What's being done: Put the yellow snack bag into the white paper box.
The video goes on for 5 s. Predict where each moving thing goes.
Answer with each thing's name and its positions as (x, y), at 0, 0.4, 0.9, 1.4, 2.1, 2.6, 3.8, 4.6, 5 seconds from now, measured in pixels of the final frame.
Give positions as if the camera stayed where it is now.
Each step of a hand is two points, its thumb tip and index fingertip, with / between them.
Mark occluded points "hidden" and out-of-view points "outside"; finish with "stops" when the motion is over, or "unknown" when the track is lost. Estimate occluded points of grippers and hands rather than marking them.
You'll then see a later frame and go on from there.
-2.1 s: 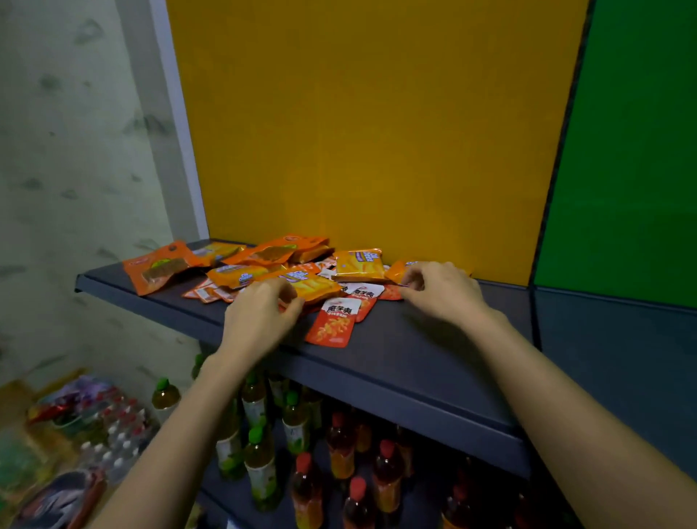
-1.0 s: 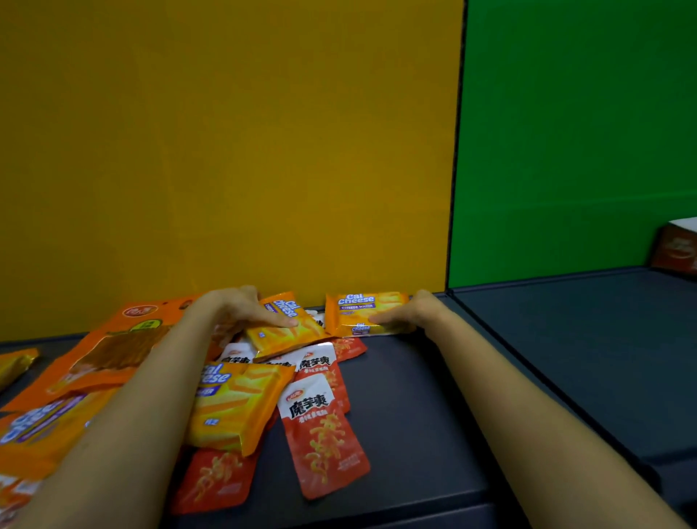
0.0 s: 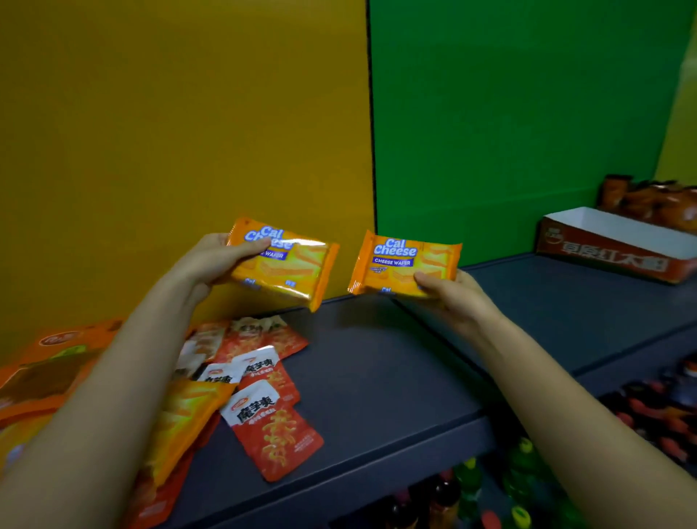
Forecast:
yellow Cal Cheese wafer pack: (281, 262) (482, 254) (666, 256) (658, 223) (590, 218) (588, 231) (573, 207) hidden hidden
yellow Cal Cheese wafer pack: (405, 266) (629, 269) outside outside (639, 188) (604, 197) (570, 229) (585, 222) (585, 222)
left hand: (270, 242)/(264, 248) (471, 235)/(466, 242) (654, 241)/(649, 247) (655, 213)/(636, 217) (589, 211)/(576, 209) (565, 217)/(556, 213) (570, 218)/(560, 215) (658, 343)/(635, 358) (511, 490)/(457, 483)
right hand: (413, 278)/(410, 267) (647, 281)/(631, 270) outside outside (667, 180)/(660, 175) (632, 191)/(624, 185) (602, 216)/(587, 203) (633, 304)/(595, 291) (481, 403)/(434, 374)

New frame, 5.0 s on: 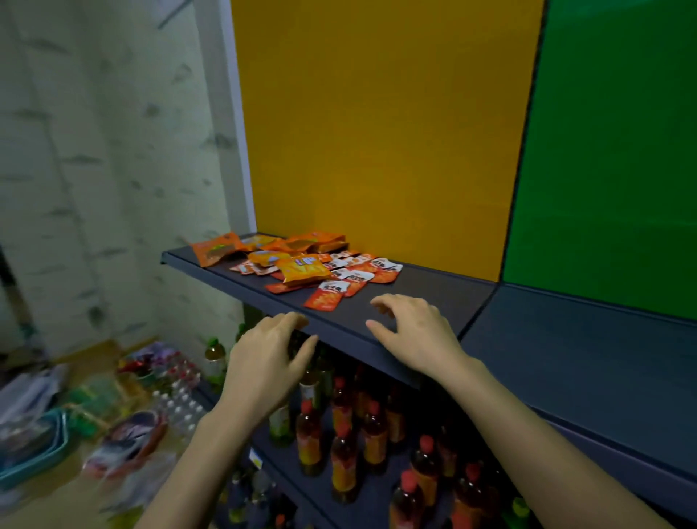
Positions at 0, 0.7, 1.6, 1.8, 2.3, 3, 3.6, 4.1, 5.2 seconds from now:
yellow Cal Cheese wafer pack: (268, 257) (268, 257) (281, 257) (284, 256) (275, 246) (317, 251) (571, 346) outside outside
yellow Cal Cheese wafer pack: (303, 269) (303, 269) (305, 270) (304, 270) (316, 268) (375, 276) outside hidden outside
left hand: (317, 330)/(308, 315) (248, 260)/(245, 260) (276, 247)/(269, 258) (281, 246)/(277, 253) (275, 244)/(269, 244) (307, 253)/(315, 251) (543, 345)/(553, 335) outside outside
right hand: (364, 317)/(369, 297) (290, 261)/(320, 271) (299, 265)/(326, 256) (298, 263)/(327, 255) (315, 255)/(330, 257) (381, 263)/(391, 265) outside unknown

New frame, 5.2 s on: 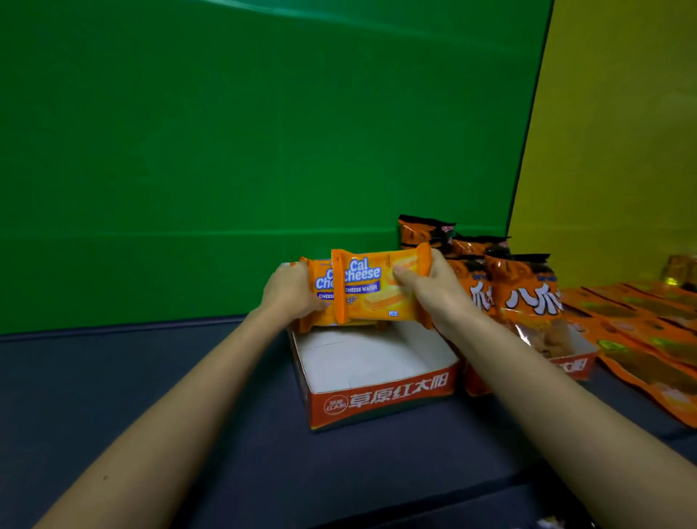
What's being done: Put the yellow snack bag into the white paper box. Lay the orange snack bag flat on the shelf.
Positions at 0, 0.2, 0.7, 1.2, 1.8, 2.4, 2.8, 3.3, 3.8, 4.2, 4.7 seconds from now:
yellow Cal Cheese wafer pack: (325, 290) (309, 298) (335, 266) (335, 266) hidden hidden hidden hidden hidden hidden hidden
yellow Cal Cheese wafer pack: (381, 286) (357, 295) (349, 300) (335, 299) stops
left hand: (326, 301)/(306, 280) (316, 301)/(297, 276) (290, 278)/(278, 273) (230, 330)/(219, 331) unknown
right hand: (393, 267)/(402, 253) (372, 279)/(381, 266) (360, 288)/(377, 263) (331, 298)/(328, 276) outside unknown

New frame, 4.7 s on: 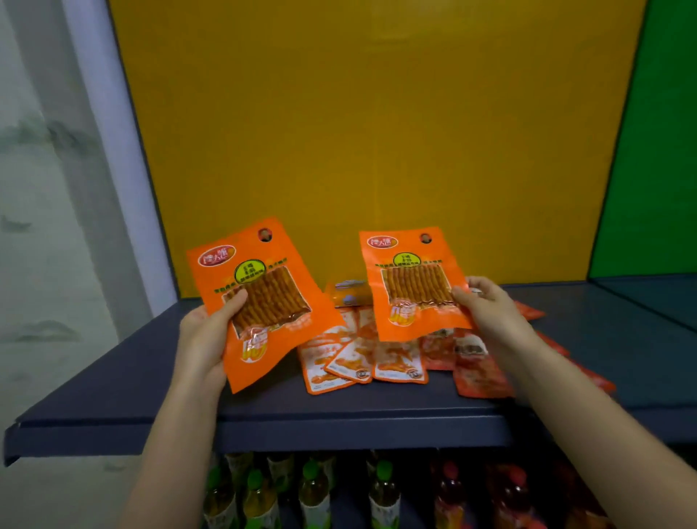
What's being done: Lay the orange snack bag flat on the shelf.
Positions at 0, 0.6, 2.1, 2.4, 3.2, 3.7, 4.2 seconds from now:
orange spicy strip bag: (265, 300) (645, 316) outside outside outside outside outside
orange spicy strip bag: (415, 282) outside hidden hidden outside outside outside
left hand: (248, 291)/(245, 287) (654, 295)/(660, 292) outside outside outside outside outside
right hand: (449, 285)/(450, 283) outside unknown

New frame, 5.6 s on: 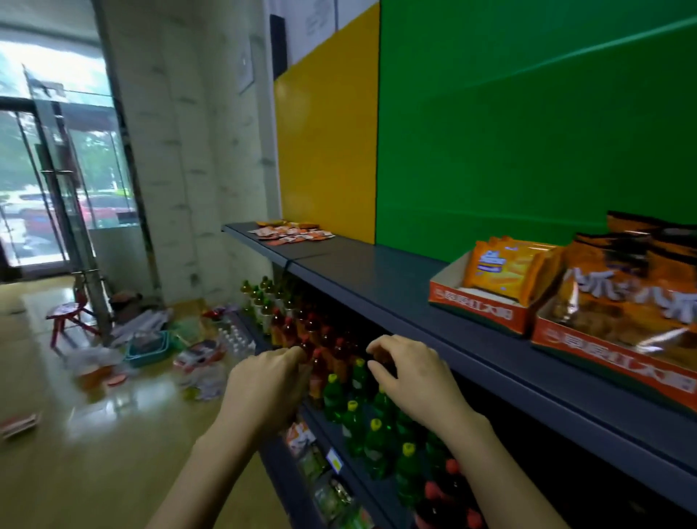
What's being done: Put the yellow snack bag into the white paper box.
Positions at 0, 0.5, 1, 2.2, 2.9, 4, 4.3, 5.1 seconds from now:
yellow Cal Cheese wafer pack: (269, 224) (269, 224) (269, 224) (269, 224) (274, 223) (292, 207) (310, 224) (387, 258)
yellow Cal Cheese wafer pack: (305, 226) (305, 226) (305, 226) (305, 226) (310, 227) (304, 217) (304, 236) (364, 277)
left hand: (313, 358)/(305, 360) (252, 285)/(251, 287) (237, 249)/(235, 251) (262, 215)/(259, 210) (271, 222)/(273, 221) (289, 200)/(290, 201) (305, 213)/(307, 216) (377, 242)/(382, 244)
right hand: (365, 354)/(362, 341) (278, 277)/(278, 272) (257, 240)/(258, 238) (298, 214)/(313, 218) (301, 221)/(321, 222) (298, 214)/(307, 215) (298, 231)/(307, 235) (355, 269)/(376, 283)

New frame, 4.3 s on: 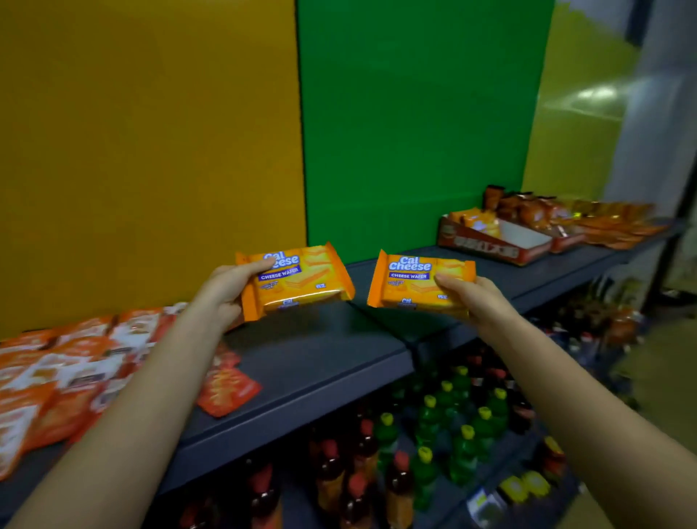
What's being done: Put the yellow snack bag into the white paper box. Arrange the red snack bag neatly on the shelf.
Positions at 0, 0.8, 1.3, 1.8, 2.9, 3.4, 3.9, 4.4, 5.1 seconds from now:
yellow Cal Cheese wafer pack: (295, 280) (509, 247) (499, 224) (483, 237) (474, 222) (474, 222) hidden hidden hidden
yellow Cal Cheese wafer pack: (421, 282) (604, 249) (574, 210) (522, 218) (485, 239) (485, 239) hidden hidden hidden
left hand: (278, 262)/(274, 268) (508, 235)/(504, 236) (505, 211)/(488, 213) (492, 226)/(475, 219) (478, 229)/(472, 226) (450, 282)/(442, 287) (372, 404)/(354, 425) (230, 429)/(208, 446) (145, 388)/(67, 420)
right hand: (434, 276)/(434, 276) (618, 243)/(613, 247) (584, 205)/(578, 206) (534, 212)/(528, 209) (509, 218)/(503, 207) (477, 264)/(467, 263) (385, 343)/(374, 347) (248, 366)/(244, 357) (177, 384)/(209, 336)

